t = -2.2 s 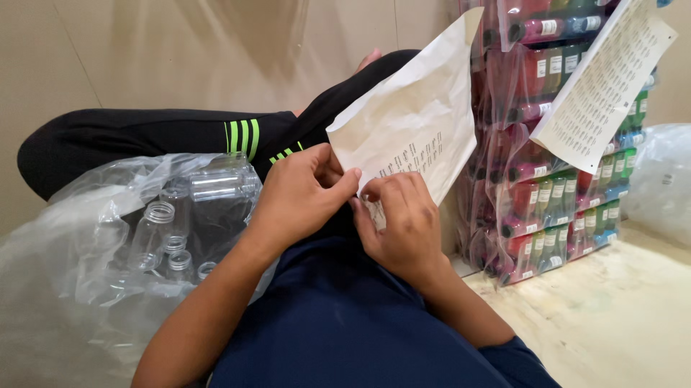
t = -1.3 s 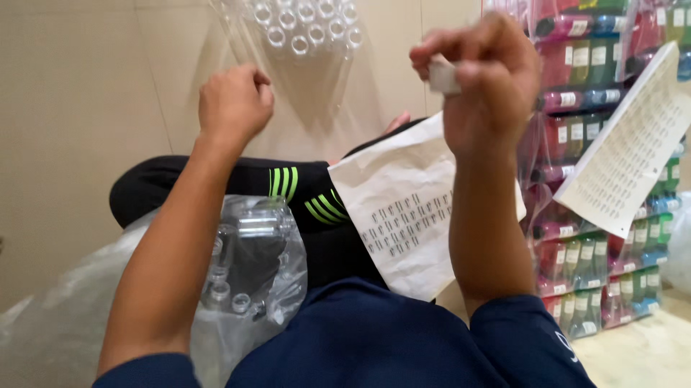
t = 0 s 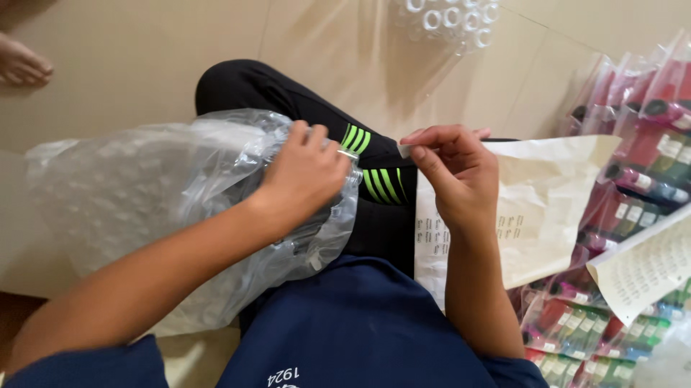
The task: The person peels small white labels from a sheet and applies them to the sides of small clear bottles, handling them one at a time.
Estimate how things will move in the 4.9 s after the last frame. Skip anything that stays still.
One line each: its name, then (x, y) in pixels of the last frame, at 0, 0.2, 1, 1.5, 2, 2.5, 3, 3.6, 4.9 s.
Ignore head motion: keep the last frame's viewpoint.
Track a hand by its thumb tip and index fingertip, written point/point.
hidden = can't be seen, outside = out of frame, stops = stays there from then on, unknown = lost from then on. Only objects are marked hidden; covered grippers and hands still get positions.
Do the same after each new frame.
small clear bottle: (339, 168) (346, 159) (379, 170) (394, 210) (413, 220) (417, 220) (419, 223) (420, 225) (414, 227)
small white label: (405, 150) (410, 158) (403, 187) (420, 223) (427, 241) (423, 239) (422, 239) (421, 239) (410, 233)
left hand: (339, 166)/(334, 163) (342, 175)/(343, 144) (368, 178)/(384, 151) (386, 228)/(404, 187) (397, 231)/(417, 199) (401, 236)/(420, 200) (402, 236)/(424, 201) (402, 234)/(425, 202) (409, 244)/(425, 202)
right hand: (410, 144)/(416, 137) (420, 153)/(426, 147) (416, 187)/(422, 176) (436, 226)/(439, 211) (441, 244)/(457, 214) (435, 243)/(456, 211) (434, 244)/(455, 215) (434, 242)/(455, 216) (419, 239)/(441, 215)

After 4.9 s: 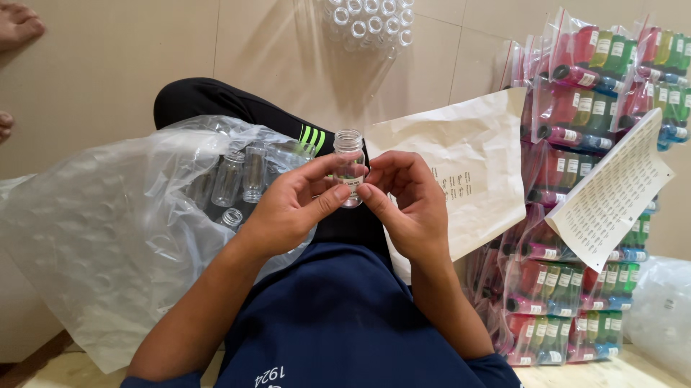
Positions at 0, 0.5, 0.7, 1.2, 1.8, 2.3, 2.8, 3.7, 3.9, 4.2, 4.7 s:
small clear bottle: (348, 170) (356, 179) (359, 181) (342, 147) (309, 35) (310, 32) (316, 41) (316, 41) (316, 41) (316, 41) hidden
small clear bottle: (254, 172) (254, 172) (254, 172) hidden hidden hidden (249, 186) (336, 153) (346, 162) (353, 159) (361, 163)
left hand: (348, 189)/(357, 154) (351, 212)/(358, 159) (357, 205)/(357, 147) (352, 151)/(350, 125) (313, 33)/(311, 18) (313, 34)/(309, 10) (251, 185)/(250, 168) (324, 154)/(324, 173) (374, 179)/(349, 172) (374, 179)/(355, 172) (381, 185)/(363, 176)
right hand: (359, 187)/(374, 163) (362, 188)/(373, 144) (358, 187)/(369, 149) (353, 181)/(376, 138) (429, 181)/(433, 165) (433, 180)/(437, 165) (437, 189)/(439, 182) (434, 189)/(436, 181) (416, 191)/(415, 186) (381, 204)/(387, 202) (383, 204)/(389, 207)

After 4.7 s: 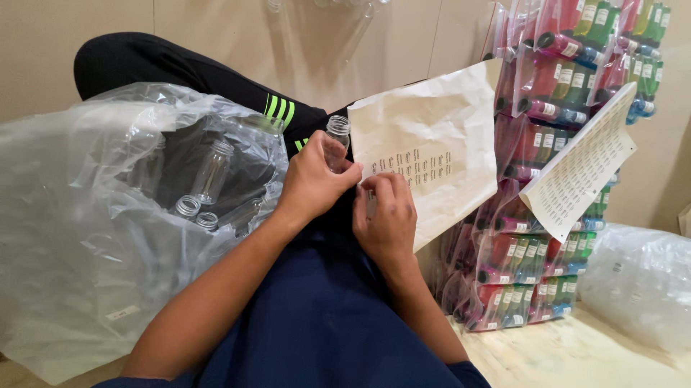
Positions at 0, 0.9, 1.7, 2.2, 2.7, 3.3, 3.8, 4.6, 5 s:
white label sheet: (423, 149) (408, 146) stops
small clear bottle: (336, 143) (327, 167) (333, 157) stops
small white label: (363, 184) (396, 203) (365, 177) (365, 171) (352, 179) (349, 178) (349, 177) stops
left hand: (358, 166)/(338, 155) (354, 174)/(330, 165) (330, 166)/(337, 142) (334, 171)/(330, 143) (341, 184)/(325, 146) (340, 183)/(323, 144) stops
right hand: (360, 186)/(367, 189) (403, 200)/(416, 202) (374, 181)/(382, 163) (375, 175)/(397, 155) (363, 180)/(391, 168) (358, 179)/(390, 176) (356, 177)/(390, 179) (355, 174)/(392, 192) (354, 174)/(392, 194)

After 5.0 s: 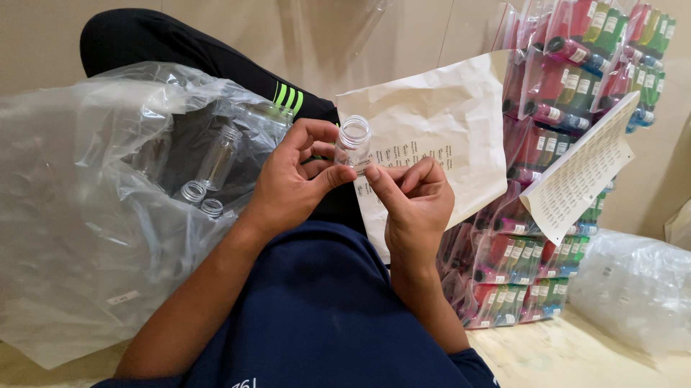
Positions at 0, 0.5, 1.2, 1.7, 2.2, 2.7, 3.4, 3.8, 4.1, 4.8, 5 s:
small clear bottle: (352, 147) (352, 147) (353, 147) (352, 148) (356, 143) (363, 148) (364, 156) (359, 154) (344, 95) outside outside
left hand: (354, 170)/(339, 133) (353, 166)/(337, 127) (364, 173)/(344, 131) (364, 173)/(341, 133) (359, 173)/(348, 133) (357, 179)/(357, 131) (355, 166)/(360, 138) (360, 153)/(354, 115) (351, 103)/(344, 67) outside outside
right hand: (367, 167)/(404, 189) (369, 168)/(406, 194) (370, 167)/(404, 198) (365, 165)/(402, 194) (364, 163)/(386, 160) (375, 163)/(372, 140) (376, 166)/(372, 149) (373, 165)/(370, 149) (384, 162)/(389, 135) (432, 173)/(429, 160) (432, 171)/(427, 159)

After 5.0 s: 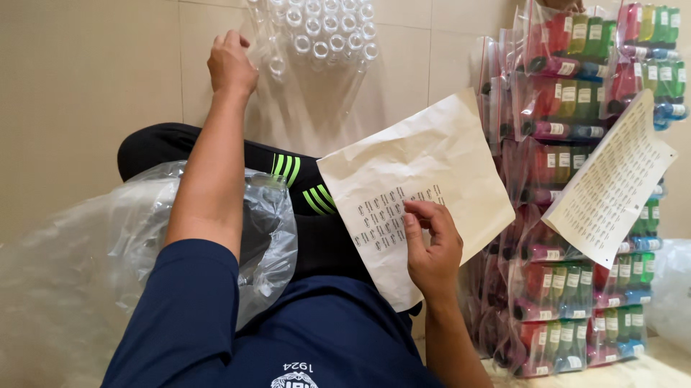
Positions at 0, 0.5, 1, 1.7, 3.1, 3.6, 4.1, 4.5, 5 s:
small clear bottle: (248, 54) (260, 48) (252, 49) (258, 46) (249, 70) stops
small clear bottle: hidden hidden hidden hidden hidden (312, 227) (328, 221) stops
left hand: (248, 64)/(244, 47) (264, 56)/(249, 48) (254, 61)/(241, 49) (263, 65)/(252, 46) (256, 240)/(219, 190) (339, 209)/(323, 206) (353, 213)/(348, 201) (355, 213)/(347, 198) (358, 220)/(347, 193)
right hand: (411, 215)/(406, 204) (412, 215)/(406, 203) (410, 212)/(404, 201) (413, 214)/(408, 204) (403, 220)/(399, 212) (383, 222)/(379, 212) (366, 217)/(371, 214) (370, 215)/(373, 213) (369, 217)/(372, 220)

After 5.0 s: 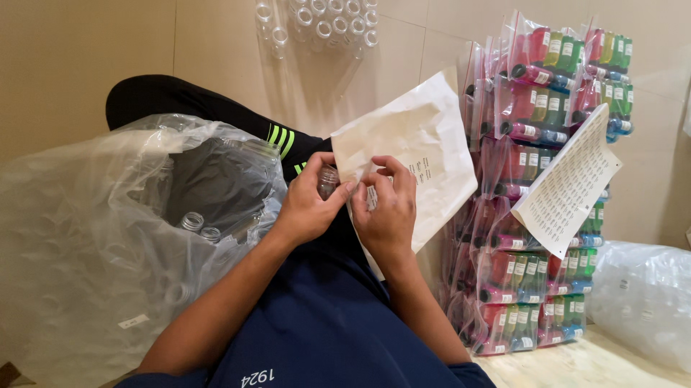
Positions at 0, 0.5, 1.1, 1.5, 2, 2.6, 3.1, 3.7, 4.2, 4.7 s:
white label sheet: (405, 164) (399, 165) (397, 166) (395, 166) stops
small clear bottle: (327, 186) (319, 185) (320, 187) (317, 191) (314, 189) (313, 191) (311, 197) stops
left hand: (352, 186)/(342, 161) (341, 184)/(330, 162) (348, 187)/(337, 169) (348, 185)/(339, 164) (347, 189)/(338, 167) (348, 189)/(335, 163) (344, 193)/(333, 164) (347, 201)/(335, 175) stops
right hand: (363, 182)/(366, 185) (361, 182)/(362, 181) (356, 183)/(354, 182) (354, 186)/(354, 182) (352, 186)/(352, 184) (350, 188)/(350, 186) (347, 190)/(348, 189) (351, 198)/(352, 198) (361, 196)/(361, 194) (353, 199)/(355, 197)

